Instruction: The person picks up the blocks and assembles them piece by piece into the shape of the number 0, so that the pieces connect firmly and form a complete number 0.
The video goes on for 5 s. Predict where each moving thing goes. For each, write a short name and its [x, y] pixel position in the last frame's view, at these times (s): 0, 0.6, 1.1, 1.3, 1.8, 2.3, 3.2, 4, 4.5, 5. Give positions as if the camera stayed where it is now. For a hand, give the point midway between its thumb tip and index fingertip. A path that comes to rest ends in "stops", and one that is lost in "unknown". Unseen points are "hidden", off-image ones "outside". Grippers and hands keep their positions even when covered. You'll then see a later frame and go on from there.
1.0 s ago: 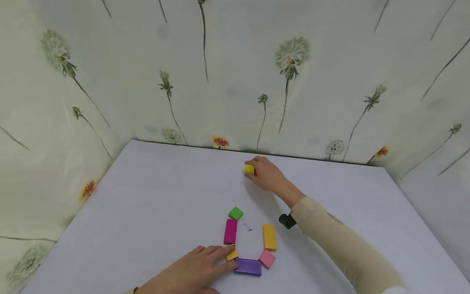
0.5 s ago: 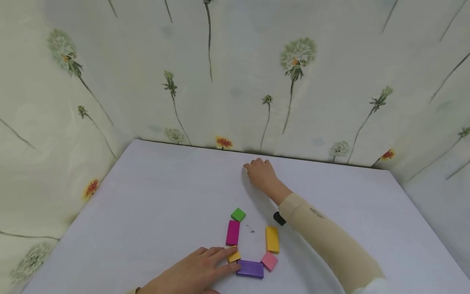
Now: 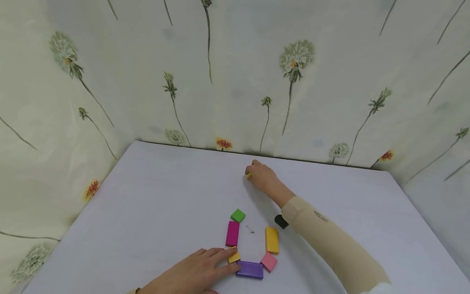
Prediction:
small yellow square block: [249, 176] [251, 176] [252, 174] [256, 175] [258, 184] [261, 200] [268, 208] [266, 215] [266, 218] [266, 220]
right hand: [256, 174] [256, 176] [261, 171] [264, 172] [267, 181] [269, 196] [276, 205] [273, 210] [274, 214] [274, 216]

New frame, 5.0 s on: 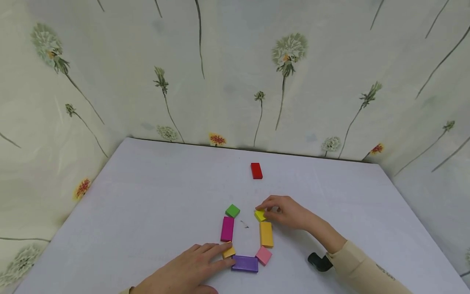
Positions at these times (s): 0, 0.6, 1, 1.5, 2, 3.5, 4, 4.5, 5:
red rectangular block: [256, 171] [256, 171] [256, 171] [254, 169] [253, 174] [250, 185] [247, 195] [247, 200] [247, 200]
right hand: [268, 210] [272, 187] [269, 169] [265, 170] [264, 172] [262, 181] [259, 190] [258, 195] [258, 197]

